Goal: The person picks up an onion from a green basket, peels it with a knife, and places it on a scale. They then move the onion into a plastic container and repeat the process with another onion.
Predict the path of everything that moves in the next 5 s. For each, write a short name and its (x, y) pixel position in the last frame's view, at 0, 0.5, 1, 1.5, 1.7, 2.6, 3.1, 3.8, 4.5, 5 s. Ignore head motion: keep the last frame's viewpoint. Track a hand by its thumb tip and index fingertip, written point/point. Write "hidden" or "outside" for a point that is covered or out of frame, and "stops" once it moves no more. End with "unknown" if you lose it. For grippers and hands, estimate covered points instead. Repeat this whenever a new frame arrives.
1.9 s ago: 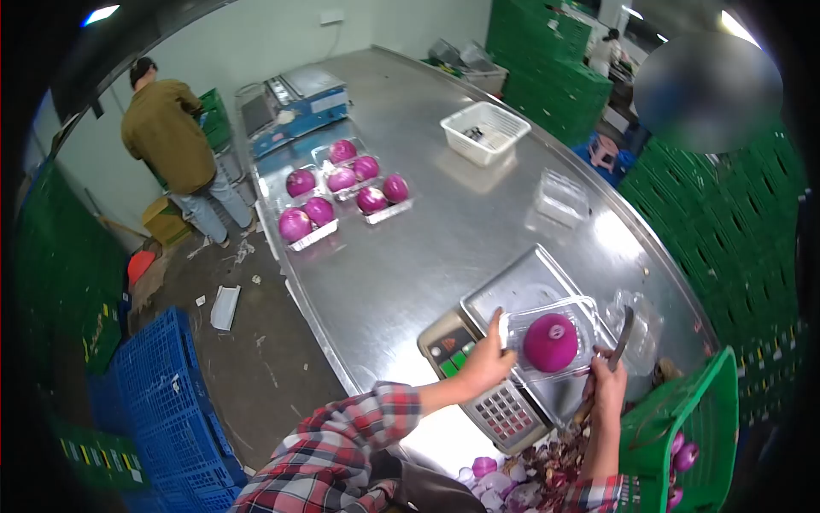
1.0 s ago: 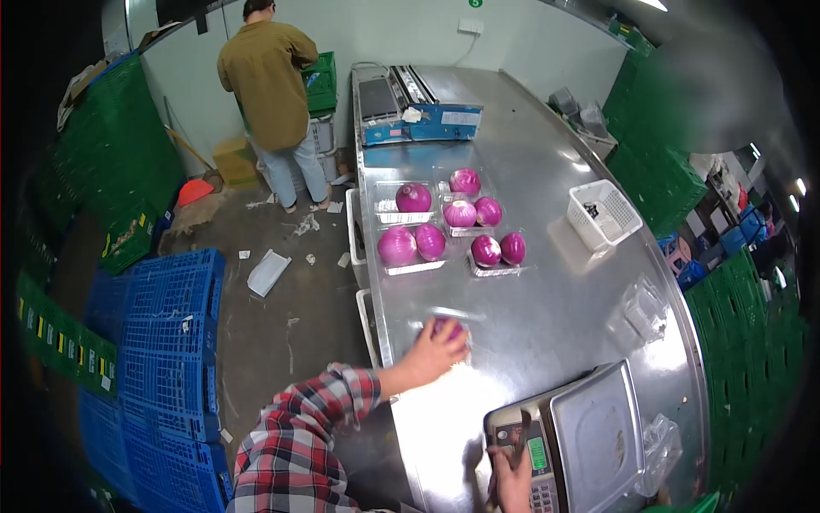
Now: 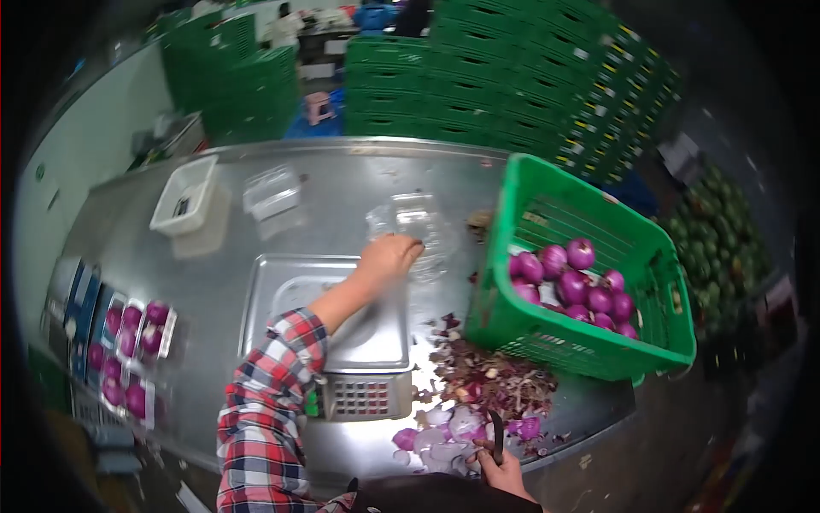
curved knife with wooden handle: (497, 440) (529, 435) (528, 420) (543, 417) (559, 420) (611, 375) (566, 459) (522, 479) (482, 492) (523, 425)
large red onion with pale streaks: hidden (521, 296) (521, 296) (521, 296) (522, 297) (564, 287) (482, 472) (452, 490) (457, 497) (477, 461)
clear plastic tray: (414, 224) (416, 214) (400, 242) hidden hidden hidden (364, 305) stops
left hand: (420, 252)/(418, 243) (416, 244)/(416, 242) (392, 282)/(394, 275) (554, 257)/(552, 246) (547, 290)/(533, 271) (589, 284)/(583, 305) (483, 503)/(469, 435) (452, 496)/(450, 462) (461, 509)/(457, 472) (486, 495)/(483, 429)
right hand: (482, 453)/(477, 444) (521, 447)/(513, 442) (522, 433)/(513, 427) (539, 424)/(530, 421) (553, 423)/(546, 420) (594, 397)/(600, 364) (541, 480)/(540, 455) (491, 475)/(492, 460) (504, 471)/(492, 457) (523, 438)/(491, 441)

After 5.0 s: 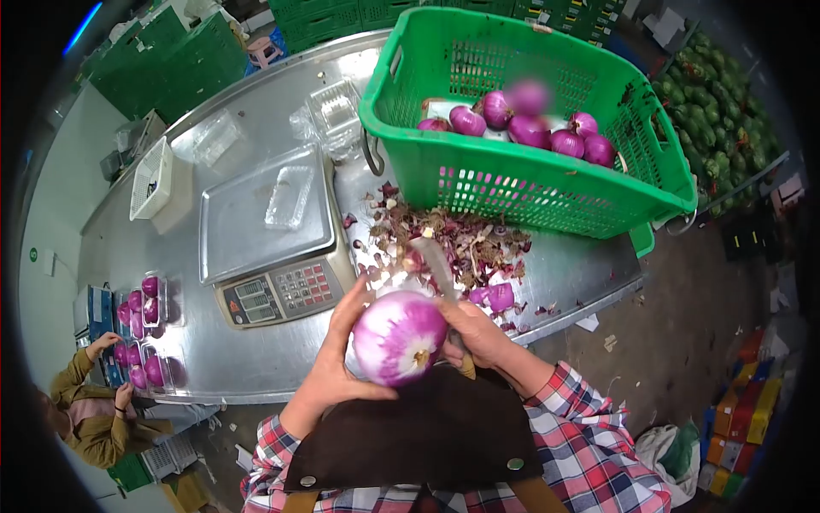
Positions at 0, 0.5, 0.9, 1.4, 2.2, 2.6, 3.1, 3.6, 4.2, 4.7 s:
curved knife with wooden handle: (445, 289) (401, 335) (414, 330) (400, 321) (294, 149) (291, 142) (306, 134) (215, 230) (210, 323) (311, 323)
peeled red onion: (155, 371) (155, 371) (155, 371) (155, 371) (155, 371) (155, 371) (155, 371) (155, 371) (155, 371) (136, 367)
clear plastic tray: (159, 372) (159, 372) (159, 372) (159, 372) (159, 372) (159, 372) (159, 372) (159, 372) (159, 372) (141, 368)
large red onion with pale streaks: (400, 339) (375, 355) (381, 351) (377, 333) (274, 190) (276, 191) (276, 191) (200, 297) (188, 362) (156, 369)
clear plastic tray: (288, 196) (288, 196) (288, 196) (288, 196) (288, 196) (288, 196) (288, 196) (214, 301) (193, 358) (162, 367)
left hand: (392, 381)/(360, 290) (333, 314)/(375, 312) (331, 321)/(369, 310) (336, 345)/(365, 296) (286, 218)/(249, 168) (263, 205)/(233, 177) (242, 228)/(223, 222) (202, 327)/(196, 303) (209, 358)/(199, 339) (167, 374)/(155, 357)
right hand: (438, 305)/(415, 313) (428, 325)/(396, 304) (441, 321)/(413, 300) (437, 311)/(414, 288) (276, 166)/(286, 172) (286, 153)/(292, 149) (304, 148)/(317, 137) (217, 260)/(222, 247) (211, 340)/(215, 337) (315, 344)/(317, 354)

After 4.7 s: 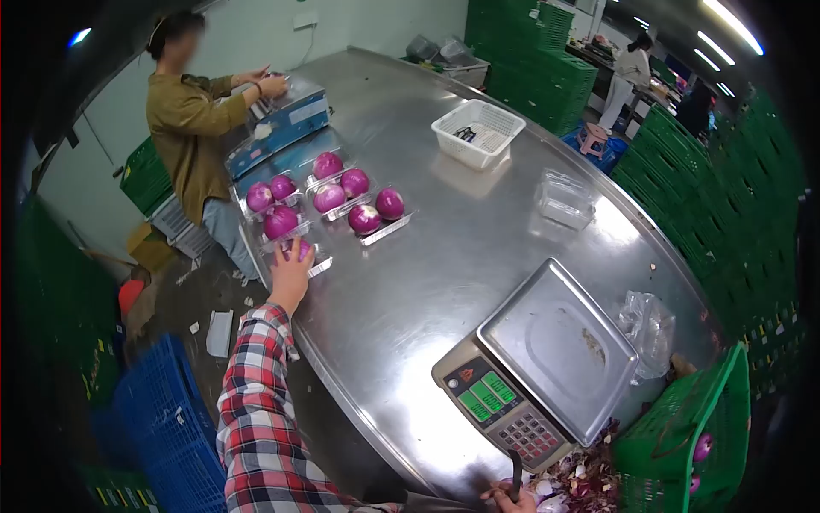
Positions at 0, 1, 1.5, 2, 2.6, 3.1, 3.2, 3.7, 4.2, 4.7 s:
curved knife with wooden handle: (516, 476) outside outside outside outside outside hidden outside outside outside
clear plastic tray: (283, 228) hidden hidden hidden hidden hidden hidden hidden (304, 263) (304, 263)
large red onion with pale streaks: (296, 253) hidden hidden hidden hidden hidden hidden (303, 275) stops
clear plastic tray: (302, 259) hidden hidden hidden hidden hidden hidden (342, 346) stops
glossy red onion: (665, 426) (665, 426) (665, 426) (665, 426) (668, 482) outside outside outside outside outside

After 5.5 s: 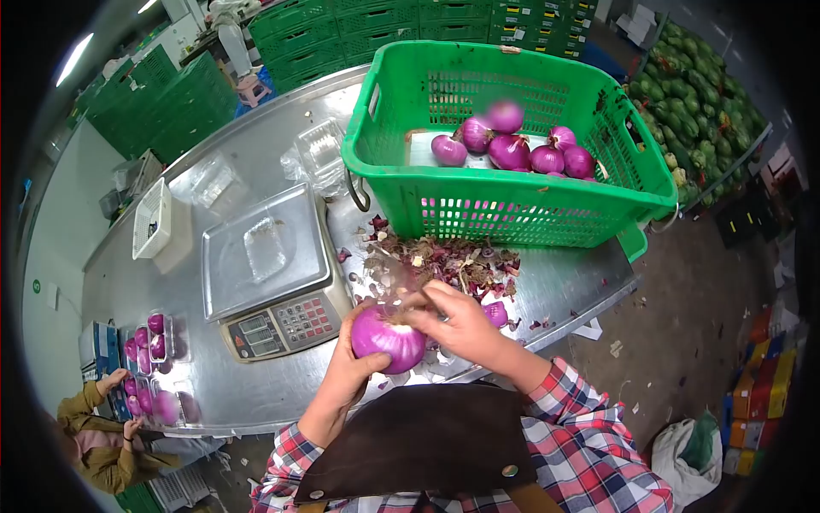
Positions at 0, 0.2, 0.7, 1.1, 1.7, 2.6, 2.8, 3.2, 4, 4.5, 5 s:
curved knife with wooden handle: (413, 289) (397, 332) (461, 277) (412, 301) (410, 290) (496, 290) (506, 308) (560, 303) hidden hidden hidden
glossy red onion: (387, 339) (380, 333) (376, 349) (359, 346) (342, 330) (255, 256) stops
left hand: (391, 358)/(368, 303) (383, 348)/(365, 307) (381, 373)/(366, 316) (315, 355)/(361, 312) (290, 320)/(349, 301) (233, 232)/(232, 214) (221, 185)/(222, 171) (400, 98)/(398, 89) (435, 183)/(431, 172) (541, 182)/(550, 173) (579, 183)/(577, 179)
right hand: (413, 326)/(405, 299) (435, 333)/(412, 306) (472, 301)/(464, 276) (390, 353)/(383, 309) (404, 296)/(412, 286) (489, 314)/(491, 311) (495, 334)/(495, 335) (547, 320)/(545, 319) (543, 340)/(541, 332) (535, 347)/(533, 335) (547, 332)/(544, 324)

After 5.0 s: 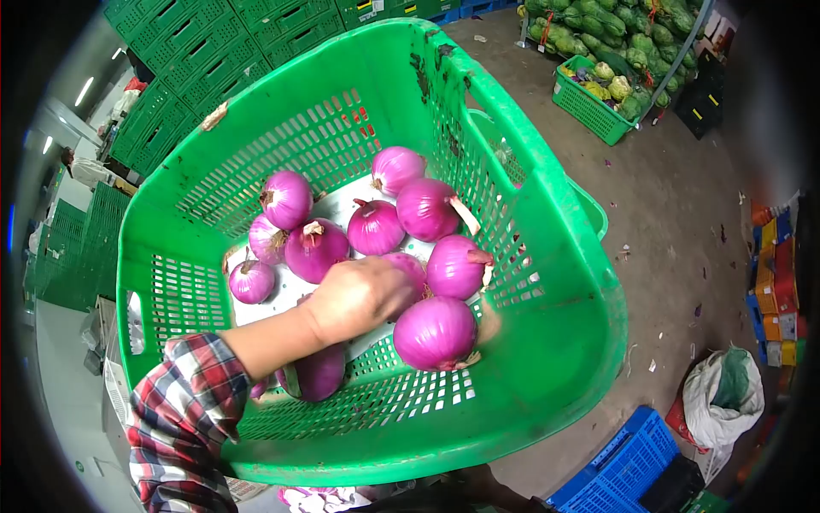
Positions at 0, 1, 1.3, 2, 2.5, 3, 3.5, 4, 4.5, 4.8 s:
curved knife with wooden handle: hidden hidden hidden hidden hidden (391, 484) (213, 502) outside outside outside
small red onion: (252, 281) (252, 281) (252, 281) (252, 281) (252, 285) (125, 462) outside outside outside outside
left hand: (402, 296)/(399, 286) (450, 241)/(445, 220) (473, 274)/(470, 256) (271, 198)/(261, 194) (261, 292)/(251, 267) unknown
right hand: (435, 477)/(432, 464) (438, 481)/(429, 459) (442, 470)/(434, 450) (445, 468)/(437, 452) (447, 465)/(441, 451) (378, 494)/(365, 481) outside outside/(230, 512) outside outside/(208, 510)

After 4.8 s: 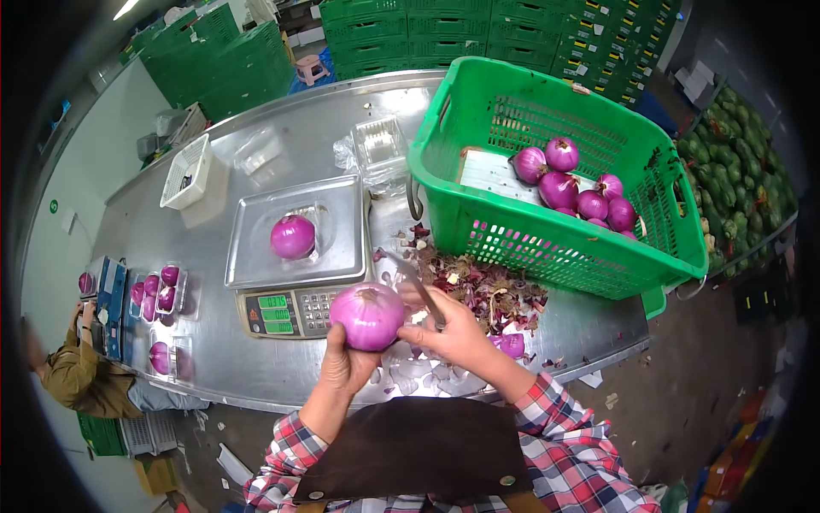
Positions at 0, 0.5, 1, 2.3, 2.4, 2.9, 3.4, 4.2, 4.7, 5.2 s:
curved knife with wooden handle: (423, 294) (394, 327) (437, 279) (291, 168) (295, 169) (314, 174) (210, 282) (351, 352) (475, 377) (482, 371)
glossy red onion: (293, 237) (293, 237) (293, 237) (277, 233) (278, 235) (293, 242) (206, 341) (174, 356) (172, 345) hidden
clear plastic tray: (299, 235) (299, 235) (299, 235) (281, 227) (281, 225) (295, 227) (205, 326) (172, 346) (171, 335) hidden
small red onion: (368, 317) (376, 329) (362, 336) (270, 185) (268, 193) (283, 200) (197, 302) (162, 332) (162, 320) hidden
left hand: (336, 328)/(371, 296) (364, 339)/(373, 309) (354, 352)/(359, 312) (285, 250)/(262, 231) (284, 254)/(259, 236) (268, 249)/(271, 244) (199, 346)/(202, 341) (149, 328)/(149, 331) (373, 163)/(376, 159) (383, 151)/(380, 153)
right hand: (398, 331)/(401, 287) (423, 329)/(406, 303) (461, 305)/(450, 282) (282, 201)/(296, 174) (280, 208)/(290, 179) (315, 191)/(322, 192) (218, 300)/(223, 297) (347, 373)/(346, 364) (463, 390)/(462, 385) (474, 377)/(469, 370)

